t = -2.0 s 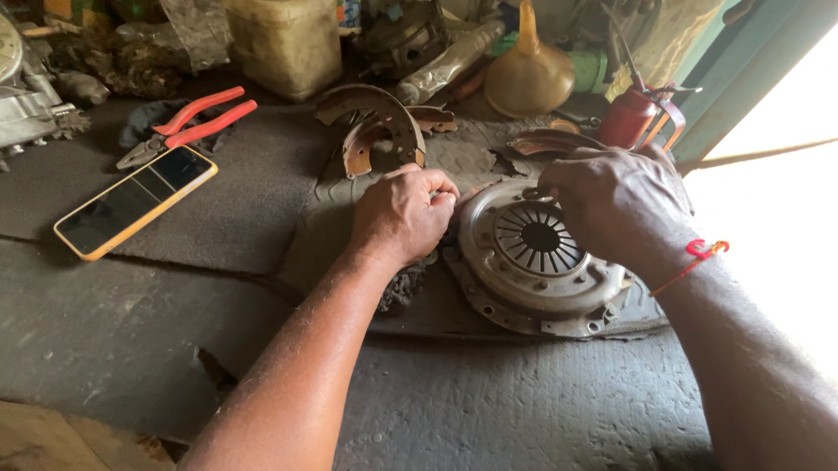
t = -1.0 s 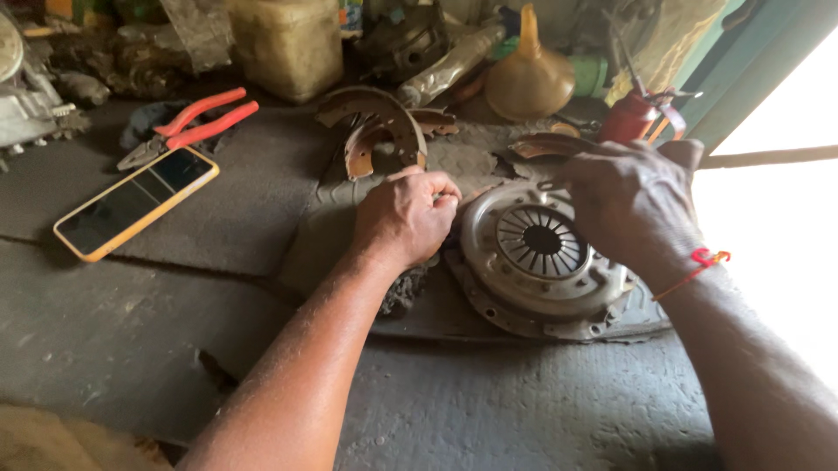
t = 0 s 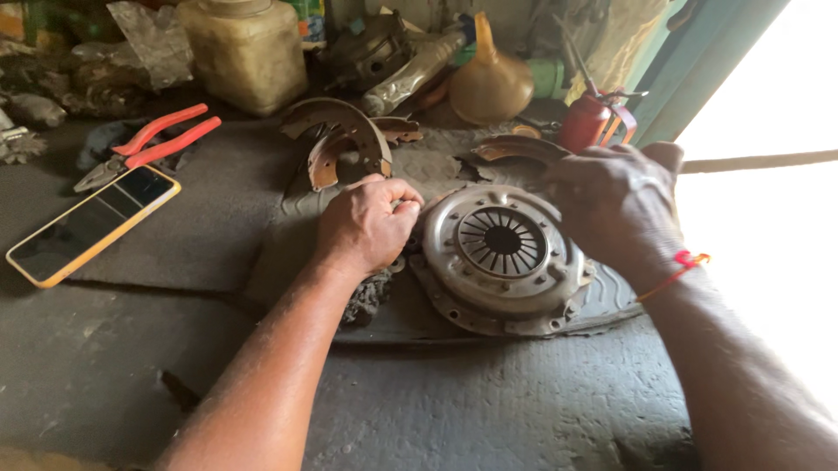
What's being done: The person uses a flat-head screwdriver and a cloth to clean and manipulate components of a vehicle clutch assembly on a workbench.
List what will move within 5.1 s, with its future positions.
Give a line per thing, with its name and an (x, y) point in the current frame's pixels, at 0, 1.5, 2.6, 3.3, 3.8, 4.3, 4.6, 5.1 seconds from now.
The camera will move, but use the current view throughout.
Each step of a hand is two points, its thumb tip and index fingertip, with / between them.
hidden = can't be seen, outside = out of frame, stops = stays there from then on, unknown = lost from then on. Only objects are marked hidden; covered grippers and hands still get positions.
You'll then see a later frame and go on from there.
long thin flat metal blade: (700, 166) (662, 153) (669, 162) (637, 147) (639, 158) (619, 152) stops
right hand: (554, 184)/(548, 178) (533, 191)/(522, 185) (544, 187)/(528, 184) (520, 182)/(503, 189) (515, 185)/(501, 185) (496, 188)/(480, 185) (498, 182)/(485, 178) (495, 195)/(485, 195)

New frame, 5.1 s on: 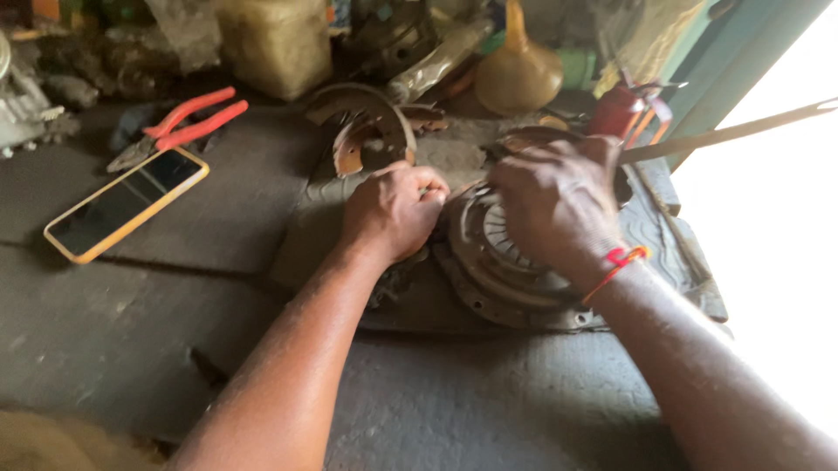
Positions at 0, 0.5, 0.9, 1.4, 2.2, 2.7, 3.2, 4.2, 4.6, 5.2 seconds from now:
long thin flat metal blade: (657, 150) (704, 157) (716, 189) (704, 216) (689, 212) (666, 211) (692, 204) (663, 218) (684, 228) (714, 257)
round metal clutch pressure plate: (526, 247) (526, 247) (526, 247) (526, 247) (526, 247) (526, 247) (526, 247) (526, 247) (550, 241) (507, 245)
left hand: (438, 189)/(442, 192) (441, 190)/(443, 191) (442, 192)/(443, 192) (441, 191)/(442, 193) (439, 189)/(442, 191) (440, 190)/(444, 192) (437, 191)/(441, 192) (472, 207)/(425, 174) (571, 326)/(485, 200) (506, 227)/(460, 175)
right hand: (523, 186)/(512, 186) (569, 177)/(552, 174) (573, 165)/(562, 156) (554, 192)/(543, 179) (546, 185)/(539, 177) (546, 183)/(541, 171) (543, 189)/(539, 177) (572, 165)/(577, 163) (587, 174)/(590, 178) (575, 189)/(587, 200)

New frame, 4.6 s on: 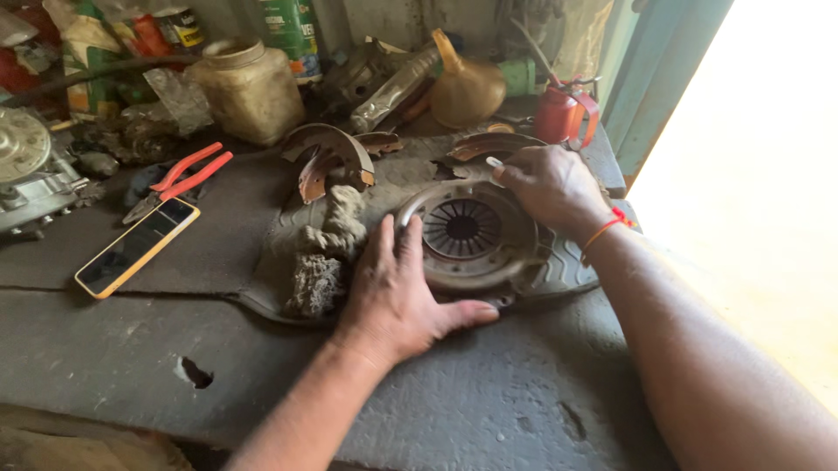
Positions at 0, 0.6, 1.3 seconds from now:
long thin flat metal blade: (596, 209) (624, 233) (660, 255)
round metal clutch pressure plate: (462, 239) (435, 247) (417, 260)
left hand: (480, 316)/(400, 210) (421, 232)/(382, 190) (396, 225)/(405, 202)
right hand: (495, 172)/(508, 174) (484, 188)/(506, 195) (511, 178)/(510, 168)

